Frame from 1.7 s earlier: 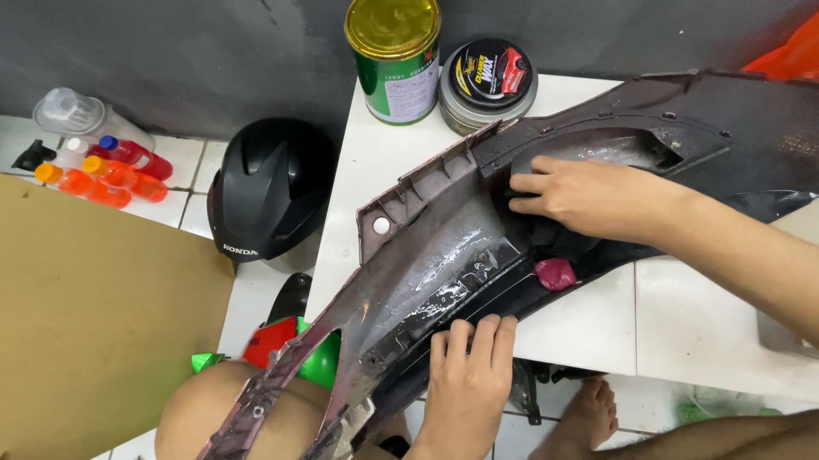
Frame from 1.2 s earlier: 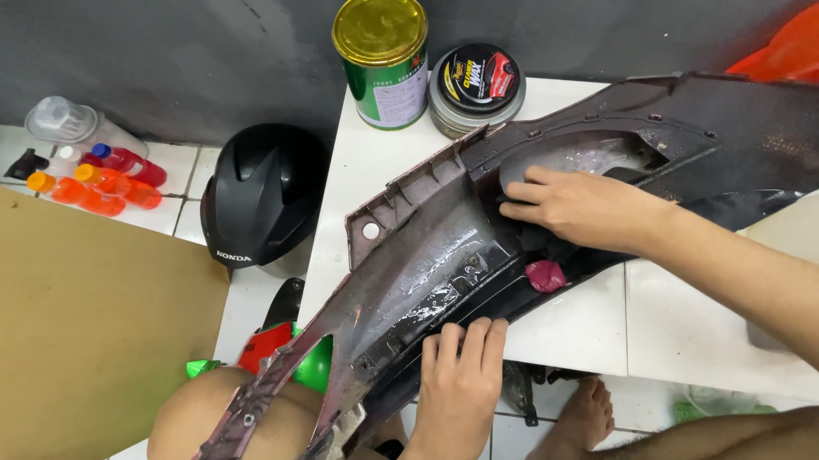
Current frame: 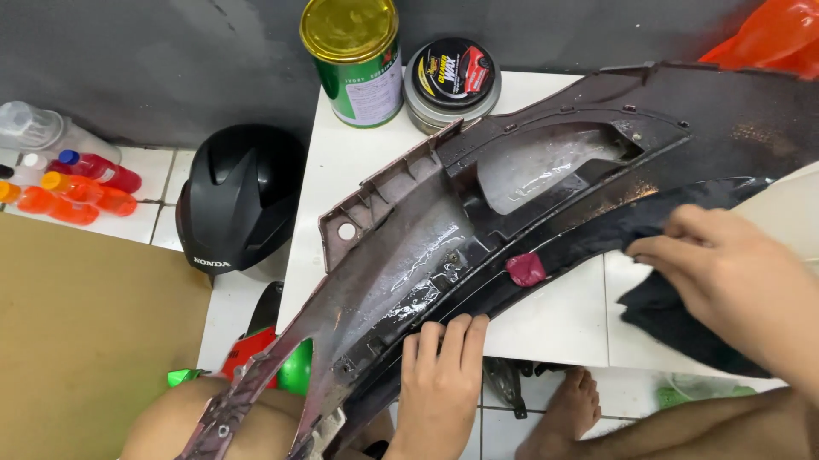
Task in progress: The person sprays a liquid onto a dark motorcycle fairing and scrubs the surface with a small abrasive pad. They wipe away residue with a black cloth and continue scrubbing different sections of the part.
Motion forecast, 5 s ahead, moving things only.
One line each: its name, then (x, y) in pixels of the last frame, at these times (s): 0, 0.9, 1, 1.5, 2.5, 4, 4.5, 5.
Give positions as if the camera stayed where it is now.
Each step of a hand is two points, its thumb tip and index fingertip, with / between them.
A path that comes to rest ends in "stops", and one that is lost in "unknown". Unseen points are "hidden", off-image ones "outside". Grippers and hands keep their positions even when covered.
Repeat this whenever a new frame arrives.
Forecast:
black cloth: (678, 319) (642, 294) stops
small magenta abrasive pad: (526, 268) (543, 243) (541, 242) (531, 254) (461, 182) (457, 154) (450, 151) (475, 153)
left hand: (458, 340)/(481, 318) (462, 342)/(484, 316) (462, 342)/(484, 316) (467, 344)/(485, 316) (465, 335)/(483, 320) (472, 328)/(485, 319) stops
right hand: (646, 259)/(635, 246) (529, 250)/(532, 239) (533, 254)/(528, 235) (527, 254)/(519, 251) (447, 192)/(456, 174) (460, 165)/(451, 145) (460, 161)/(450, 144) (479, 162)/(472, 150)

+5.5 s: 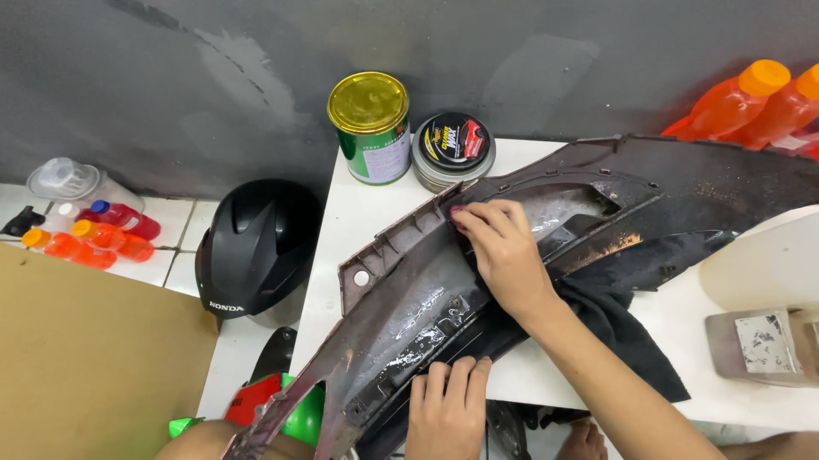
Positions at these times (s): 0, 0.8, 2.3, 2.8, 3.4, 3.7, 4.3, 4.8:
small magenta abrasive pad: (458, 215) (490, 189) (522, 182) (506, 180) (515, 173) (510, 172) (540, 168) (536, 168)
right hand: (464, 228)/(456, 211) (494, 195)/(486, 186) (527, 192)/(520, 178) (531, 193)/(503, 179) (525, 167)/(512, 176) (519, 168)/(507, 168) (548, 167)/(535, 169) (556, 177)/(535, 173)

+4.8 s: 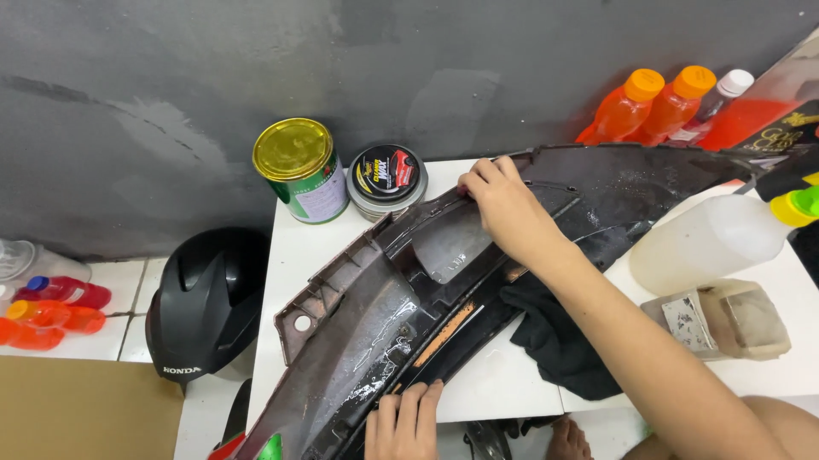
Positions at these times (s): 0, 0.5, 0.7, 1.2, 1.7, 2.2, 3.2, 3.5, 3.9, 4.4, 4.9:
dark motorcycle fairing: (433, 296) (432, 296) (432, 296) (432, 295) (426, 297) (419, 300) (412, 300) stops
small magenta abrasive pad: (465, 189) (506, 167) (507, 175) (507, 177) (522, 171) (538, 173) (566, 156) (567, 167) (567, 188) (564, 214) (537, 231)
left hand: (428, 390)/(438, 385) (424, 393)/(437, 385) (420, 391)/(436, 386) (408, 392)/(433, 383) (399, 400)/(427, 386) (402, 401)/(422, 390) (404, 397)/(415, 393) (397, 401)/(415, 393) (400, 394)/(413, 394) stops
right hand: (484, 195)/(465, 194) (513, 171)/(507, 163) (513, 180)/(508, 169) (513, 185)/(506, 171) (526, 183)/(518, 171) (547, 185)/(534, 176) (564, 167)/(556, 154) (571, 180)/(561, 166) (579, 197)/(566, 183) (569, 224)/(561, 211) (547, 246)/(532, 233)

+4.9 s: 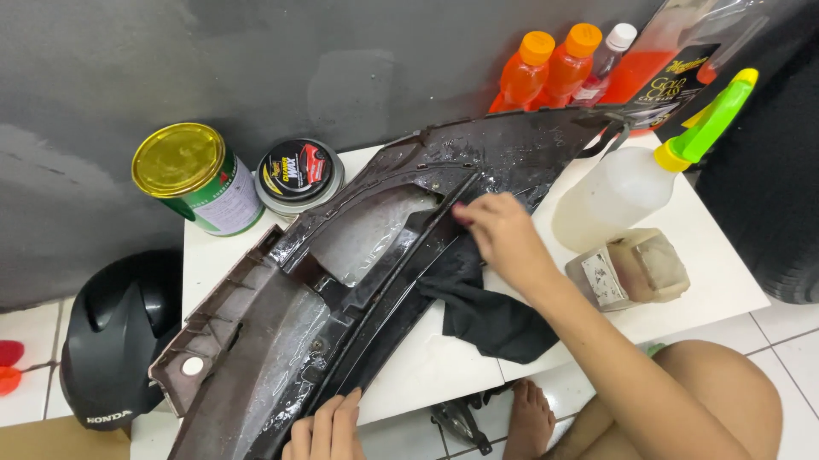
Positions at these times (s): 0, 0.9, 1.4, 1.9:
small magenta abrasive pad: (461, 211) (444, 243) (451, 243) (457, 247)
right hand: (472, 224)/(456, 213) (468, 257)/(441, 247) (477, 250)/(446, 247) (487, 270)/(458, 248)

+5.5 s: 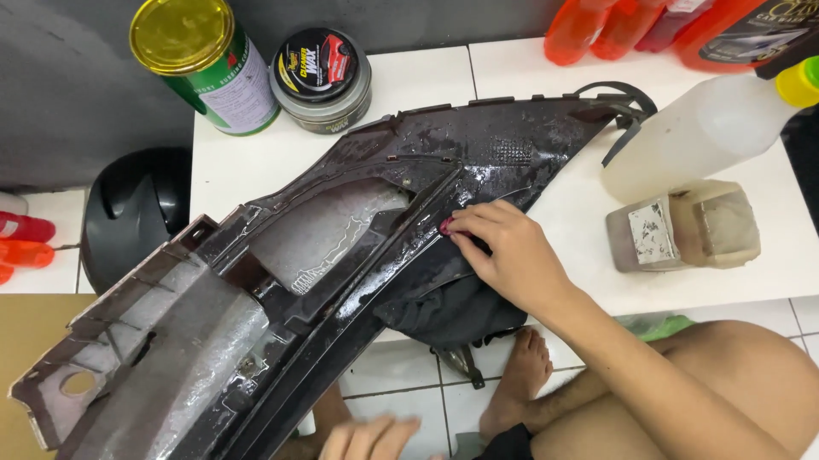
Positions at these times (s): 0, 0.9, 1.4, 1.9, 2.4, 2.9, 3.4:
small magenta abrasive pad: (448, 226) (477, 186) (438, 204) (470, 175) (482, 214) (501, 208) (681, 193)
left hand: (440, 446)/(417, 419) (425, 300)/(431, 283) (435, 296)/(429, 288) (436, 298)/(429, 284) (437, 294)/(429, 290) (436, 300)/(431, 288) (438, 302)/(432, 288)
right hand: (453, 237)/(446, 230) (480, 191)/(472, 188) (441, 217)/(437, 196) (470, 188)/(466, 173) (497, 216)/(478, 214) (514, 215)/(495, 211) (674, 203)/(670, 192)

